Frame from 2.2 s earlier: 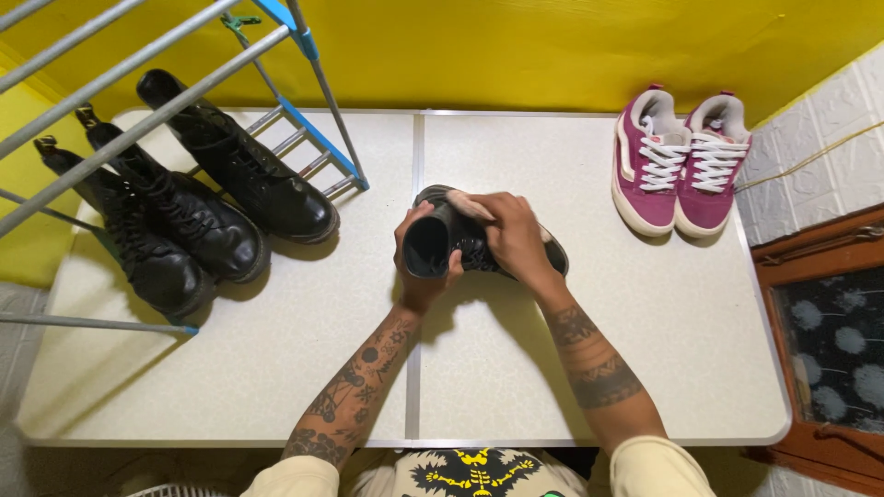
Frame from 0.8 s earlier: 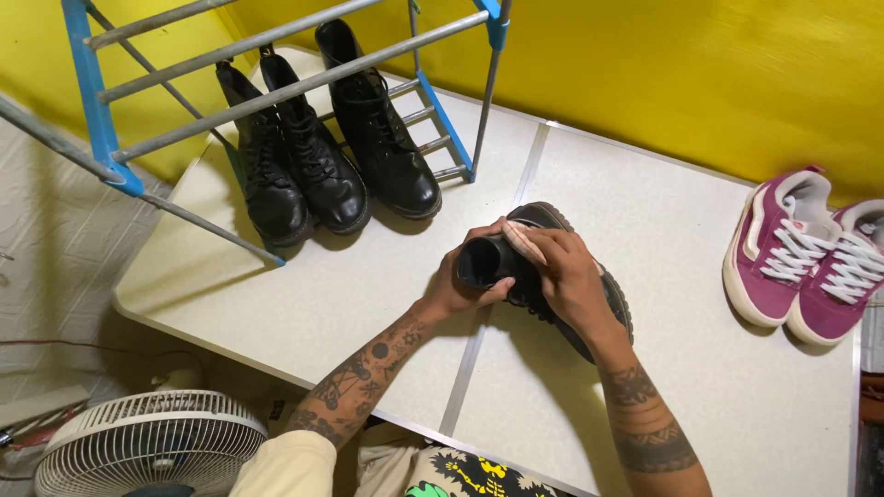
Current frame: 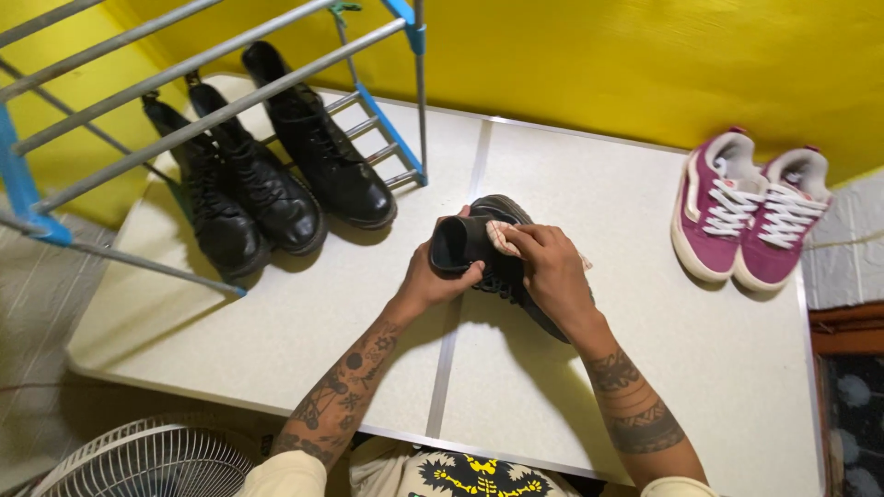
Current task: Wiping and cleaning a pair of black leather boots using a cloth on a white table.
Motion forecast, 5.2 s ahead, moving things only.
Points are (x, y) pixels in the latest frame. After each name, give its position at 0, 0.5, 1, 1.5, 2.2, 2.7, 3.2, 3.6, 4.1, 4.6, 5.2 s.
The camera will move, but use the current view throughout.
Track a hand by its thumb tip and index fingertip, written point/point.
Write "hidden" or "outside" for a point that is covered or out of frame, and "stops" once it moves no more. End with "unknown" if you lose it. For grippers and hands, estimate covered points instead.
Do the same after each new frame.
black leather boot: (497, 258) (501, 256) (512, 249) (502, 258) (506, 256) (502, 256) (496, 252) (504, 253) (511, 245) (511, 253) (503, 259)
pale checked cloth: (506, 239) (467, 202) (481, 227) (493, 201) (506, 200) (523, 228) (474, 217) (494, 245) (495, 241) (499, 193) (513, 220)
left hand: (481, 268)/(466, 206) (481, 268)/(474, 249) (489, 262)/(479, 212) (485, 261)/(477, 229) (492, 258)/(480, 198) (497, 262)/(477, 200) (483, 276)/(476, 212) (480, 272)/(477, 198) (486, 267)/(482, 193) (490, 261)/(483, 212) (478, 268)/(470, 211)
right hand: (521, 257)/(506, 228) (483, 224)/(470, 186) (500, 253)/(477, 213) (505, 221)/(495, 193) (519, 222)/(508, 192) (539, 253)/(521, 218) (489, 231)/(474, 203) (518, 256)/(492, 236) (515, 257)/(494, 234) (518, 219)/(505, 183) (533, 239)/(509, 210)

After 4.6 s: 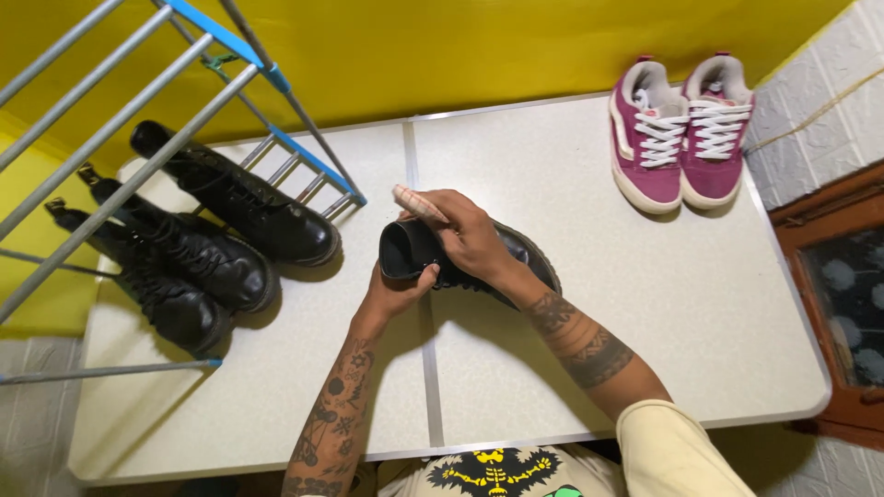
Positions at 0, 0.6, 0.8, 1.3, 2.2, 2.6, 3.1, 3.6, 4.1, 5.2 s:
black leather boot: (456, 257) (446, 266) (439, 270) (445, 264) (453, 255) (454, 253) (453, 259) (444, 262) (446, 260) (459, 254)
pale checked cloth: (420, 206) (443, 226) (408, 227) (450, 232) (492, 244) (449, 216) (485, 237) (426, 221) (456, 230) (411, 218)
left hand: (436, 271)/(417, 226) (425, 282)/(401, 230) (421, 285)/(395, 226) (426, 283)/(402, 224) (433, 266)/(410, 216) (436, 263)/(409, 211) (433, 264)/(402, 214) (429, 275)/(400, 218) (430, 273)/(400, 216) (430, 273)/(416, 243)
right hand: (447, 224)/(421, 195) (469, 238)/(436, 218) (432, 244)/(400, 220) (475, 242)/(449, 221) (511, 255)/(490, 235) (475, 238)/(450, 206) (512, 250)/(485, 228) (452, 235)/(424, 210) (479, 244)/(454, 223) (437, 239)/(412, 210)

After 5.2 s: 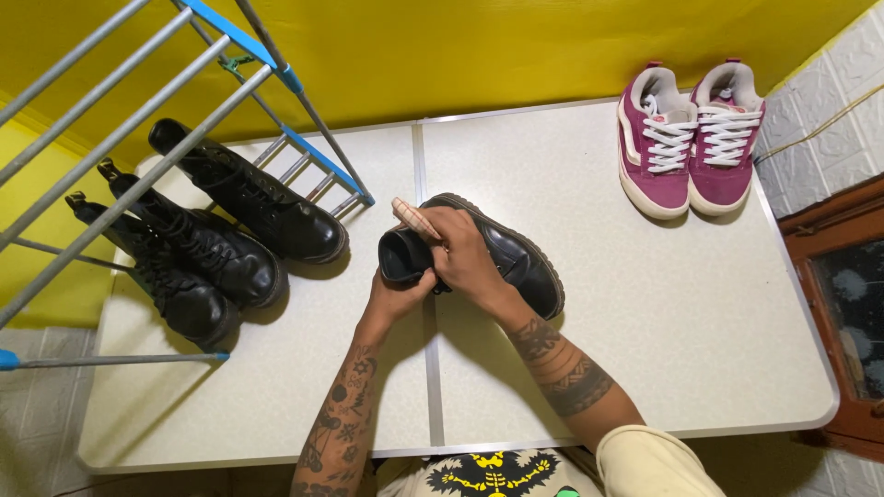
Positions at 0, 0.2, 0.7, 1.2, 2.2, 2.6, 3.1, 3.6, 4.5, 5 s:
pale checked cloth: (416, 220) (427, 232) (444, 224) (451, 225) (464, 234) (416, 220) (474, 236) (470, 229) (465, 214) (478, 217)
left hand: (433, 274)/(421, 244) (431, 279)/(408, 225) (437, 275)/(411, 223) (434, 274)/(410, 219) (439, 274)/(410, 212) (436, 275)/(417, 240) (463, 281)/(420, 206) (460, 279)/(429, 208) (451, 255)/(437, 243) (463, 258)/(445, 246)
right hand: (441, 241)/(417, 211) (448, 251)/(426, 221) (465, 241)/(445, 215) (477, 238)/(454, 216) (490, 251)/(462, 224) (440, 245)/(417, 208) (497, 257)/(476, 228) (491, 243)/(466, 217) (459, 232)/(454, 212) (473, 235)/(469, 212)

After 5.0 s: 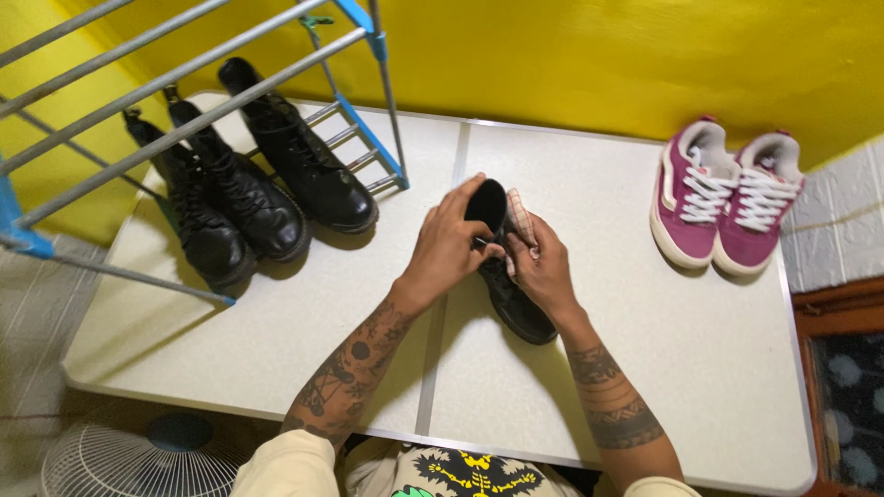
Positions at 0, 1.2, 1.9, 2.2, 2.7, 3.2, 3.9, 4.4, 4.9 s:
black leather boot: (503, 265) (503, 264) (488, 264) (493, 265) (503, 263) (510, 265) (490, 239) stops
pale checked cloth: (521, 221) (525, 198) (487, 218) (492, 227) (506, 220) (536, 260) (534, 270) (511, 274) (508, 285)
left hand: (500, 257)/(484, 241) (511, 226)/(485, 186) (482, 246)/(465, 192) (494, 251)/(470, 190) (511, 244)/(484, 193) (511, 237)/(483, 193) (485, 211)/(448, 171) stops
right hand: (512, 237)/(512, 214) (515, 211)/(517, 190) (495, 240)/(483, 206) (507, 254)/(484, 222) (516, 243)/(501, 210) (552, 284)/(530, 249) (548, 289)/(532, 261) (525, 291)/(513, 262) (516, 297)/(510, 269)

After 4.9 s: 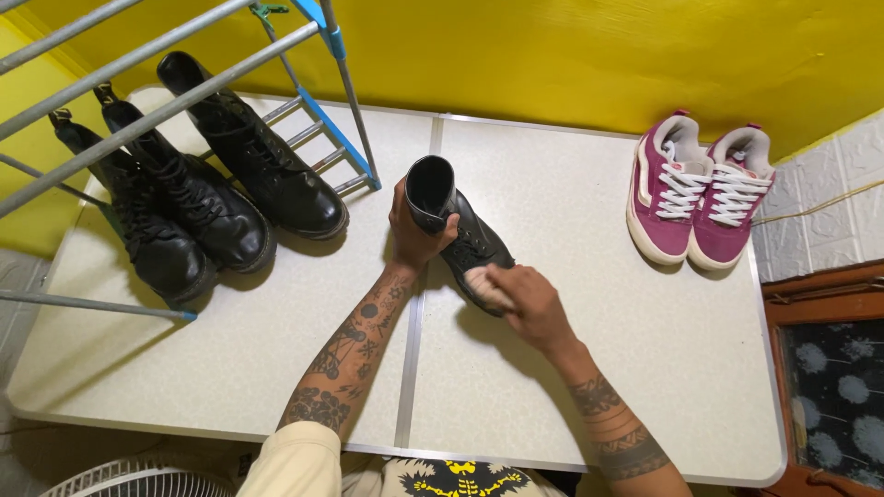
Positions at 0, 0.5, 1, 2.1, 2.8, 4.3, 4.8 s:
pale checked cloth: (486, 286) (522, 270) (501, 277) (521, 261) (525, 267) (515, 263) (496, 293)
right hand: (494, 297)/(487, 270) (542, 284)/(521, 263) (510, 286)/(500, 274) (525, 269)/(514, 254) (544, 282)/(523, 260) (540, 282)/(521, 257) (520, 299)/(496, 289)

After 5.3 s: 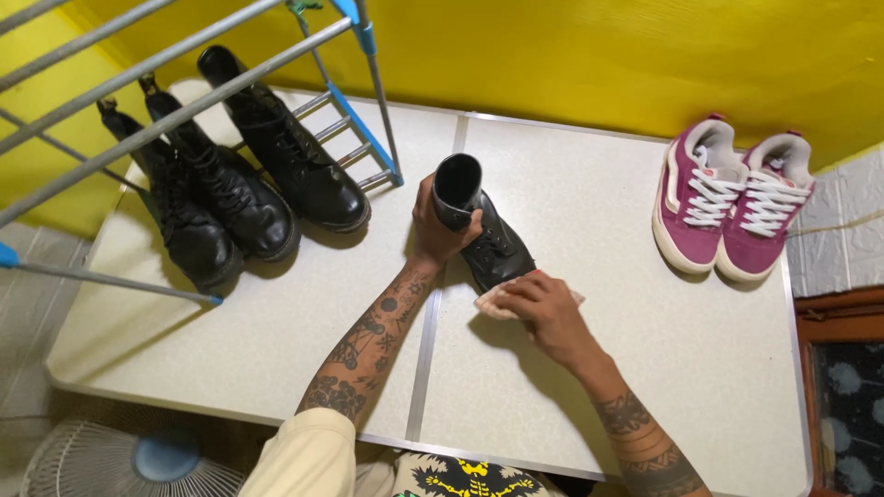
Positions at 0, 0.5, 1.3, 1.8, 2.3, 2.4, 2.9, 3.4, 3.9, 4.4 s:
black leather boot: (485, 235) (488, 234) (490, 238) (490, 239) (486, 234) (488, 235) (495, 242) (506, 256) (495, 257) (493, 259)
pale checked cloth: (500, 301) (522, 282) (529, 272) (540, 275) (506, 293) (520, 287) (562, 226) (518, 220) (525, 185) (526, 219)
left hand: (478, 213)/(445, 172) (481, 210)/(453, 175) (482, 212)/(450, 173) (480, 214)/(446, 175) (481, 213)/(450, 174) (482, 212)/(451, 174) (493, 203)/(473, 178) (517, 234)/(494, 173) (512, 224)/(484, 191) (516, 232)/(481, 180)
right hand: (515, 310)/(495, 300) (545, 294)/(522, 280) (550, 288)/(531, 262) (558, 289)/(537, 270) (528, 306)/(506, 288) (537, 300)/(520, 281) (564, 227)/(570, 210) (514, 236)/(518, 209) (519, 197)/(518, 178) (518, 227)/(514, 213)

